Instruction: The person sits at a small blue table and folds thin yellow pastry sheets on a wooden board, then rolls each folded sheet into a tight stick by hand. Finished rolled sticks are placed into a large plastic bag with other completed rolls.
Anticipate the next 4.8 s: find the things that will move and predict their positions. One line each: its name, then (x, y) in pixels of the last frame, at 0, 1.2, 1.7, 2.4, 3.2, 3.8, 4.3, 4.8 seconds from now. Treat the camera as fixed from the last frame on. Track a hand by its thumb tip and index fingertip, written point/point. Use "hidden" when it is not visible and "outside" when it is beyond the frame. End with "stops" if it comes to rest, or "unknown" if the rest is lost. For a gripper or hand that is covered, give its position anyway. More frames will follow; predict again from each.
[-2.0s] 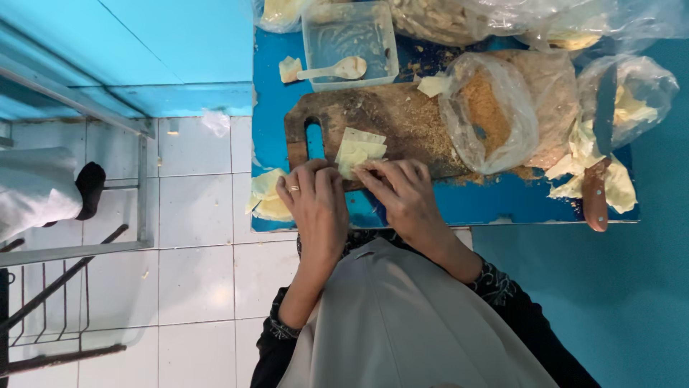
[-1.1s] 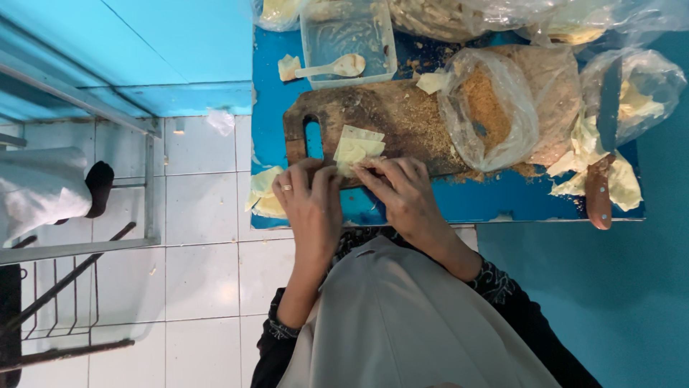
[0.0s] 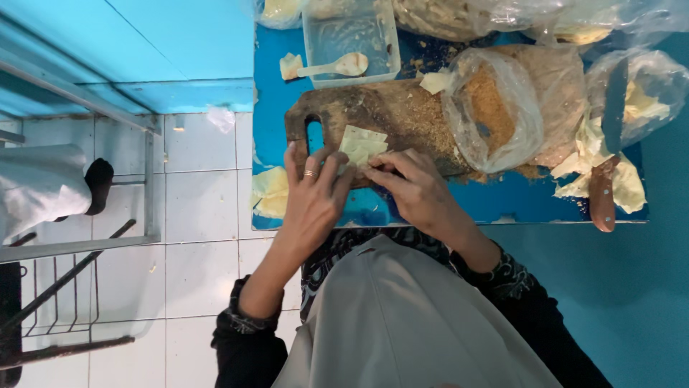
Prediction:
thin yellow pastry sheet: (358, 155) (356, 161) (354, 157) (351, 152) (345, 146) (354, 145) (362, 182) (372, 171)
left hand: (342, 187)/(346, 167) (347, 174)/(344, 170) (344, 164)/(344, 161) (344, 164)/(340, 160) (341, 168)/(337, 141) (345, 176)/(339, 148) (353, 192)/(344, 174) (360, 187)/(365, 174)
right hand: (385, 183)/(365, 169) (364, 178)/(367, 167) (357, 180)/(366, 167) (356, 172)/(363, 160) (357, 152)/(360, 146) (361, 160)/(365, 137) (375, 185)/(378, 178) (378, 182)/(379, 174)

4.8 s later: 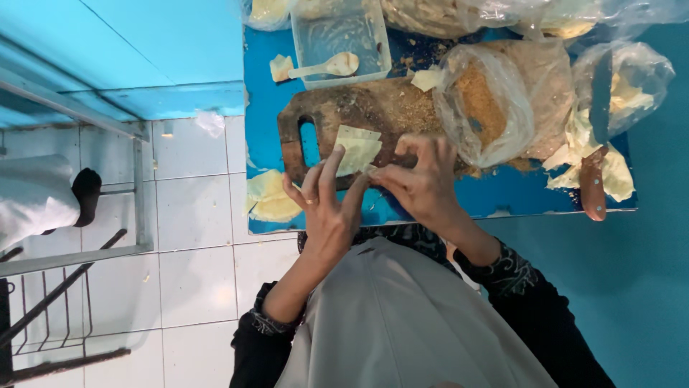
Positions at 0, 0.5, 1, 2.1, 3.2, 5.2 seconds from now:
left hand: (356, 187)/(362, 173) (350, 193)/(360, 179) (347, 192)/(361, 176) (356, 178)/(353, 171) (356, 176)/(357, 162) (353, 172)/(340, 160)
right hand: (374, 181)/(376, 173) (375, 115)/(345, 98) (385, 174)/(357, 167) (374, 177)/(375, 165) (370, 171)/(373, 162) outside

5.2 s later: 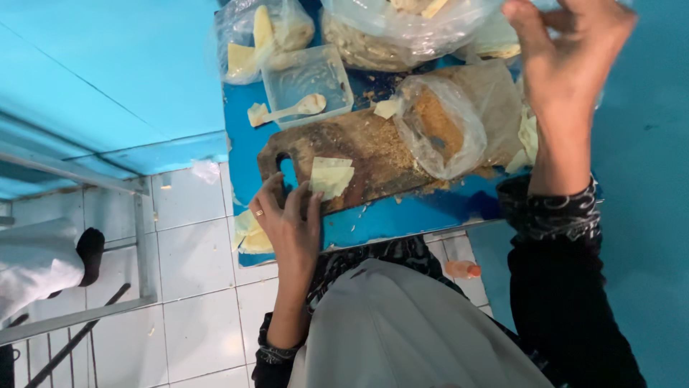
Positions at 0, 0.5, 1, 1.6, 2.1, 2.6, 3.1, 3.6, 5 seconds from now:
left hand: (318, 195)/(304, 186) (319, 204)/(303, 191) (312, 199)/(299, 187) (311, 199)/(301, 200) (307, 199)/(303, 199) (308, 199)/(303, 196) (310, 197)/(299, 185) (311, 198)/(302, 193) (310, 195)/(301, 191)

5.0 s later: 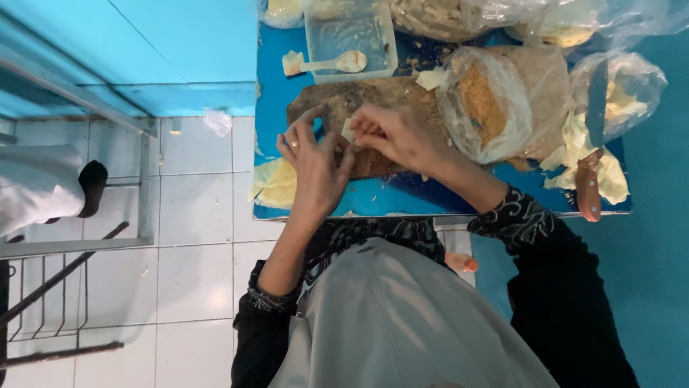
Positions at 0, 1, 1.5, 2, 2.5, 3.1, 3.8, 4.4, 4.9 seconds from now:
thin yellow pastry sheet: (351, 134) (348, 126) (348, 128) (336, 133) (342, 133) (364, 176) (394, 160) hidden hidden
left hand: (348, 152)/(340, 146) (345, 143)/(340, 137) (342, 144)/(339, 137) (331, 145)/(327, 127) (339, 150)/(328, 134) (337, 157)/(334, 146) (386, 161)/(387, 149) (352, 157)/(335, 147) (356, 151)/(345, 143)
right hand: (357, 144)/(357, 126) (351, 143)/(362, 134) (351, 141)/(357, 131) (341, 124)/(343, 107) (347, 137)/(348, 119) (369, 179)/(370, 169) (395, 170)/(391, 160) unknown

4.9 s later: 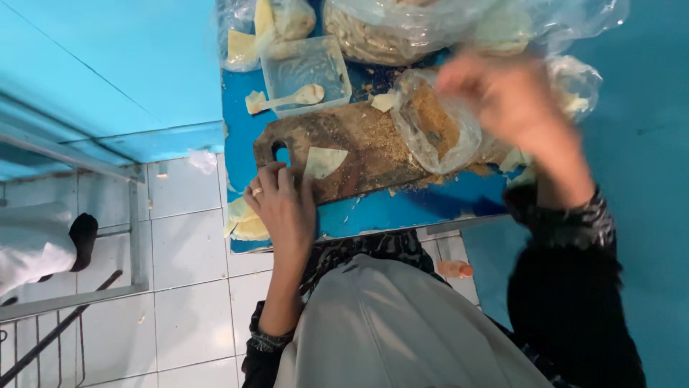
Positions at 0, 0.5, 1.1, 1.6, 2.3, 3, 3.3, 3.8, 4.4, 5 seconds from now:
thin yellow pastry sheet: (324, 162) (324, 162) (314, 160) (325, 159) (323, 158) (317, 156) (315, 153) (313, 152) (316, 153) (314, 164)
left hand: (309, 179)/(298, 173) (308, 177)/(295, 174) (299, 180)/(294, 176) (305, 166)/(302, 155) (312, 165)/(303, 163) (309, 181)/(305, 169) (315, 178)/(307, 162) (311, 171)/(305, 157) (306, 169)/(302, 148) (306, 172)/(300, 165)
right hand: (461, 88)/(457, 84) (440, 146)/(430, 133) (309, 174)/(305, 161) (328, 154)/(336, 146) (329, 156)/(336, 149) (329, 168)/(323, 157) (323, 167)/(321, 154) (320, 165)/(318, 154) (322, 170)/(327, 157) (316, 166)/(321, 154)

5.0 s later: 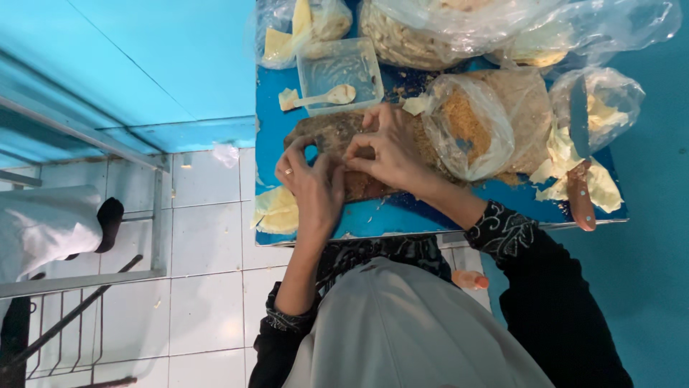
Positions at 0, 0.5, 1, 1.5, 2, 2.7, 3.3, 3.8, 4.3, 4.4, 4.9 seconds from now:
thin yellow pastry sheet: (342, 163) (342, 160) (338, 160) (336, 155) (354, 190) (322, 191) (342, 193) (379, 169) hidden hidden hidden
thin yellow pastry sheet: (276, 211) (276, 211) (276, 211) (276, 211) (276, 211) (276, 211) (276, 211) (276, 211) (276, 211) (278, 212) (302, 207)
left hand: (340, 170)/(334, 162) (334, 166)/(333, 151) (316, 171)/(316, 148) (314, 181)/(311, 163) (346, 196)/(343, 185) (316, 201)/(307, 180) (329, 196)/(326, 182) (352, 203)/(345, 181) (263, 207)/(243, 188) (264, 207)/(251, 193) (292, 214)/(286, 206)
right hand: (348, 165)/(355, 153) (348, 162)/(353, 155) (343, 154)/(346, 147) (344, 155)/(348, 140) (362, 199)/(360, 184) (378, 100)/(365, 90) (354, 214)/(355, 174) (393, 164)/(396, 139) unknown

